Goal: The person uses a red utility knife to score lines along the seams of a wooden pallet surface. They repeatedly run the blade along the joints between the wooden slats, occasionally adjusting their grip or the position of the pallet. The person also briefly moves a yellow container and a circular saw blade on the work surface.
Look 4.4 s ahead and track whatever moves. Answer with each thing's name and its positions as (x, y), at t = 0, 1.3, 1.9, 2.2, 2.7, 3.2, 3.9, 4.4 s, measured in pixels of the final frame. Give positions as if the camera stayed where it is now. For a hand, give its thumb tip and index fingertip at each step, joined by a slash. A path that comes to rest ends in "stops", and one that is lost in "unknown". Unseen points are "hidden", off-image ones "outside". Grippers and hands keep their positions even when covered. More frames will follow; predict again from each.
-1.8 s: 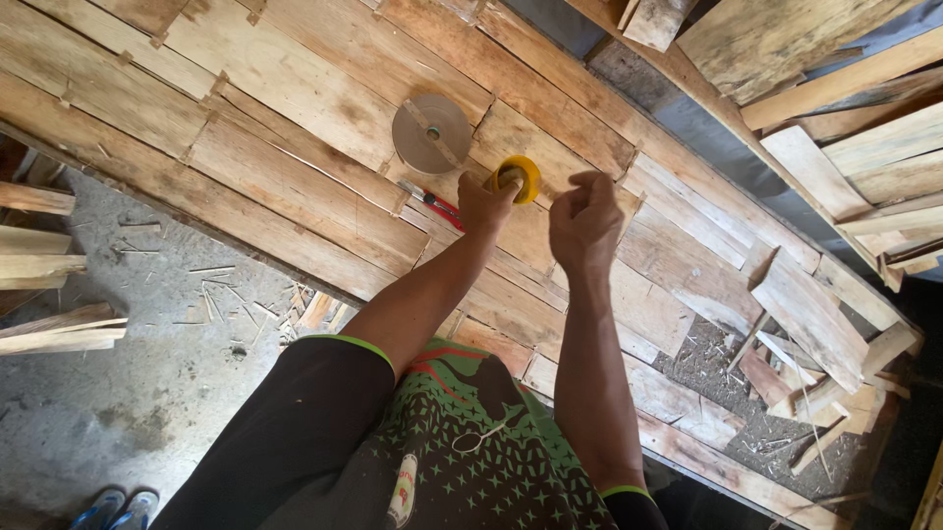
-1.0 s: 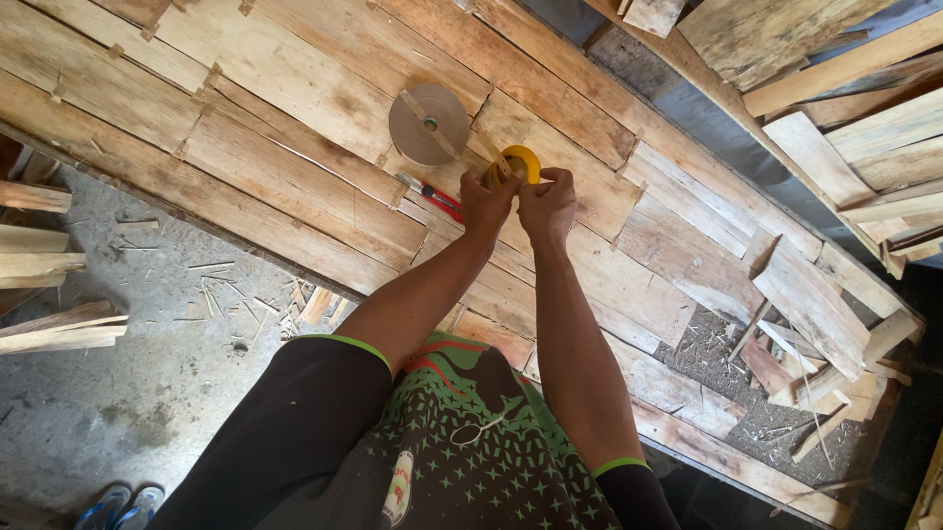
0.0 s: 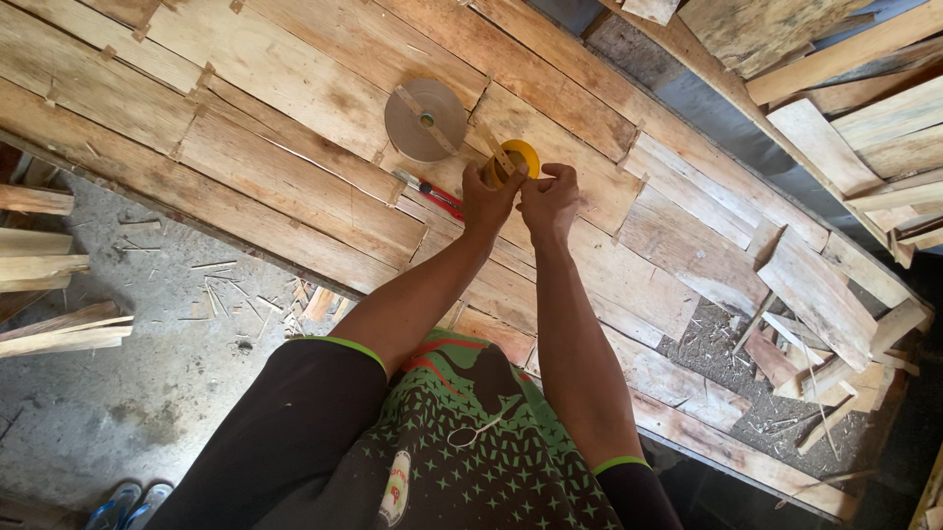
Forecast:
strip of brown paper tape: (497, 150) (531, 180) (496, 169) (491, 165) (542, 137) (508, 158) (544, 144) (495, 166)
left hand: (524, 170)/(480, 167) (507, 164)/(501, 159) (497, 164)/(482, 151) (478, 158)/(460, 142) (506, 133)/(491, 119) (490, 156)/(478, 143) (501, 140)/(488, 125) (484, 160)/(470, 145)
right hand: (527, 181)/(545, 170) (560, 193)/(577, 178) (503, 217)/(518, 165) (502, 220)/(514, 164) (529, 201)/(585, 167) (507, 210)/(513, 158) (539, 205)/(591, 170) (504, 213)/(511, 161)

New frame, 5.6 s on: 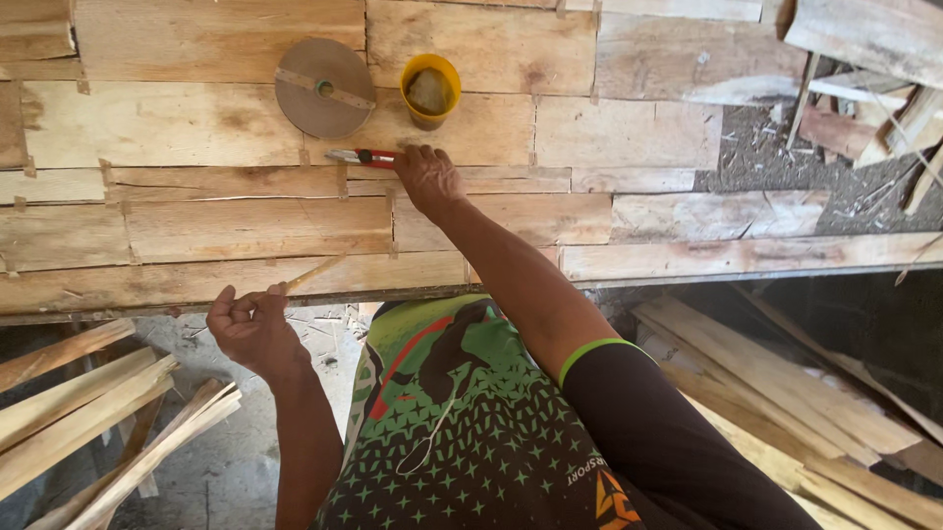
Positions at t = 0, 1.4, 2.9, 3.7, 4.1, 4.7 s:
red utility knife: (374, 158) (654, 326) (815, 257) (765, 235) (754, 231) (768, 239)
strip of brown paper tape: (306, 275) (479, 278) hidden hidden hidden hidden
left hand: (275, 291)/(232, 289) (485, 269)/(463, 234) (595, 269)/(595, 260) (593, 255)/(590, 249) (590, 256)/(595, 242) (593, 226)/(591, 229)
right hand: (410, 172)/(403, 163) (537, 305)/(540, 291) (631, 218)/(632, 211) (612, 221)/(618, 214) (604, 224)/(619, 214) (614, 227)/(613, 221)

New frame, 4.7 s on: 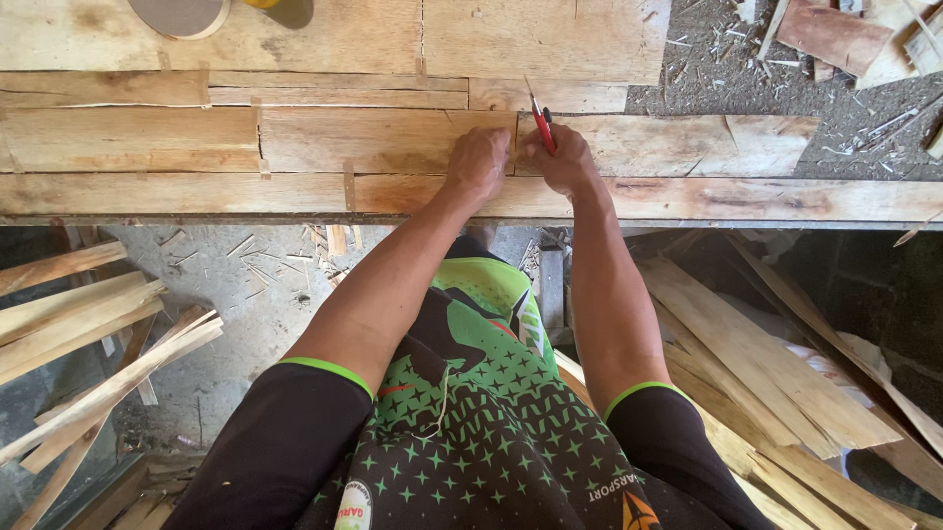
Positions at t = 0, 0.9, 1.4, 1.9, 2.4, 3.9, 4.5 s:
red utility knife: (541, 124) (528, 124) (527, 121) (549, 116) (537, 110) (554, 108) (551, 137)
left hand: (501, 149)/(499, 152) (496, 140)/(498, 139) (500, 141)/(498, 132) (497, 137)/(494, 133) (499, 139)/(493, 127) (493, 142)/(484, 127) (487, 135)/(484, 131)
right hand: (530, 150)/(533, 144) (523, 144)/(536, 156) (521, 143)/(536, 148) (537, 130)/(541, 134) (527, 141)/(543, 139) (541, 127)/(549, 123) (540, 162)/(562, 139)

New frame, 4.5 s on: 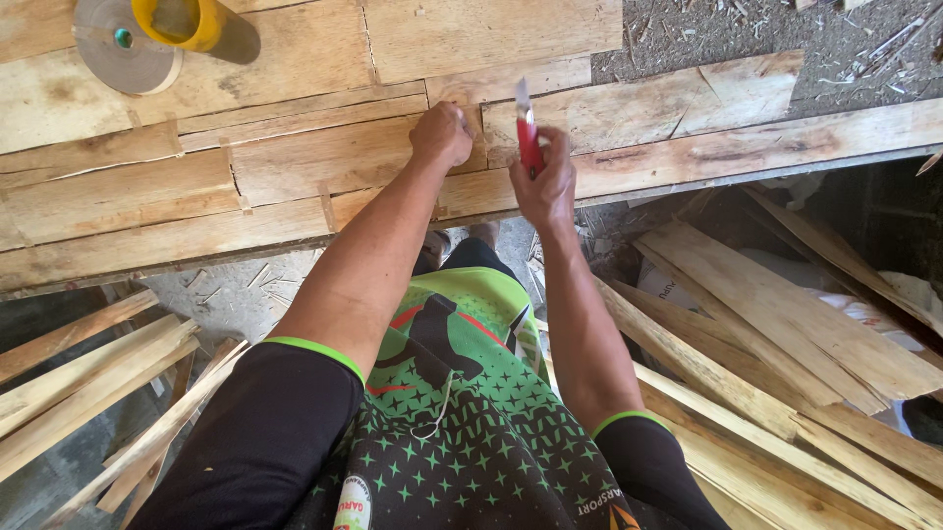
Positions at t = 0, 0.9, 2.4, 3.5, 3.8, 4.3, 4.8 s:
red utility knife: (526, 132) (494, 178) (512, 183) (521, 111) (535, 108) (542, 112) (532, 112)
left hand: (465, 138)/(462, 135) (465, 139)/(457, 140) (472, 128)/(469, 131) (492, 187)/(492, 170) (494, 191)/(494, 180) (507, 185)/(498, 155) (505, 180)/(496, 146)
right hand: (519, 158)/(537, 133) (491, 193)/(500, 161) (506, 194)/(519, 171) (503, 137)/(529, 121) (523, 137)/(540, 123) (520, 137)/(543, 126) (516, 144)/(544, 130)

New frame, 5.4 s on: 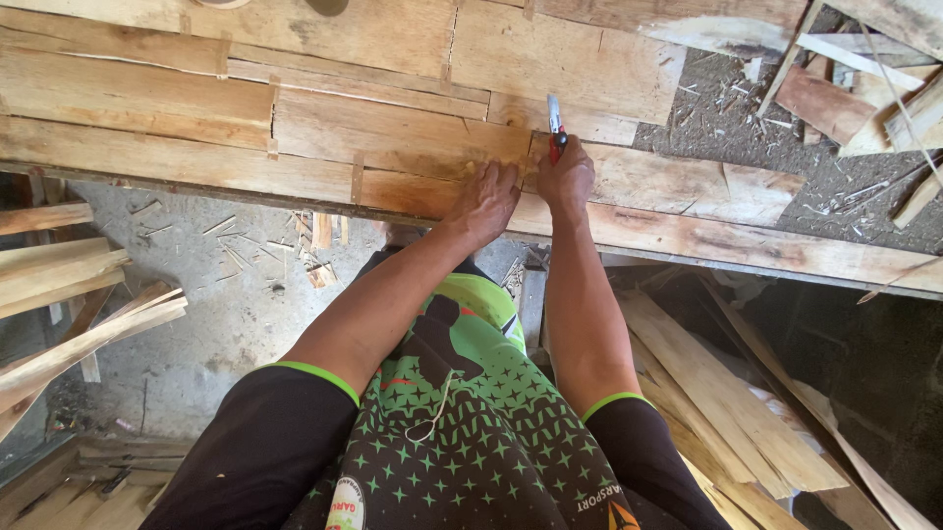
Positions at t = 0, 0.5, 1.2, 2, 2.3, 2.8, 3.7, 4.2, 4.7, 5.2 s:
red utility knife: (556, 135) (555, 135) (552, 131) (557, 131) (558, 138) (589, 156) (520, 148) (503, 86) (480, 76) (479, 74)
strip of brown paper tape: hidden hidden hidden hidden hidden hidden (497, 179) (498, 132) (489, 123) (487, 121)
left hand: (511, 198)/(509, 188) (506, 198)/(509, 191) (503, 196)/(511, 191) (498, 204)/(509, 190) (497, 203)/(508, 190) (512, 174)/(507, 178) (503, 177)/(501, 182) (498, 146)/(499, 156) (493, 137)/(496, 152) (489, 138)/(493, 145)
right hand: (535, 155)/(560, 147) (538, 155)/(557, 146) (538, 151)/(555, 141) (542, 153)/(561, 140) (543, 161)/(558, 150) (565, 162)/(573, 157) (507, 169)/(517, 162) (500, 104)/(509, 85) (489, 88)/(493, 72) (487, 88)/(495, 74)

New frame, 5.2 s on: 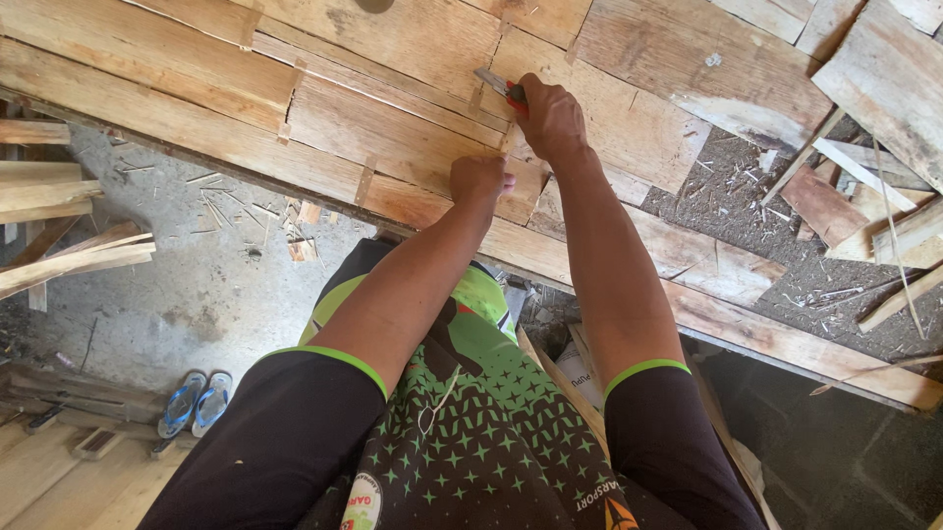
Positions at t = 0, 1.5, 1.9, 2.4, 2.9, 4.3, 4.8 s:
red utility knife: (510, 93) (527, 87) (520, 95) (522, 94) (543, 116) (534, 159) (562, 117)
left hand: (504, 156)/(506, 164) (501, 159)/(501, 171) (501, 161)/(501, 174) (485, 145)/(496, 166) (500, 166)/(504, 167) (501, 161)/(506, 161) (486, 152)/(491, 155)
right hand: (515, 109)/(525, 97) (508, 125)/(537, 95) (509, 134)/(530, 99) (502, 150)/(529, 99) (549, 129)/(551, 107) (545, 162)/(537, 153) (540, 138)/(567, 121)

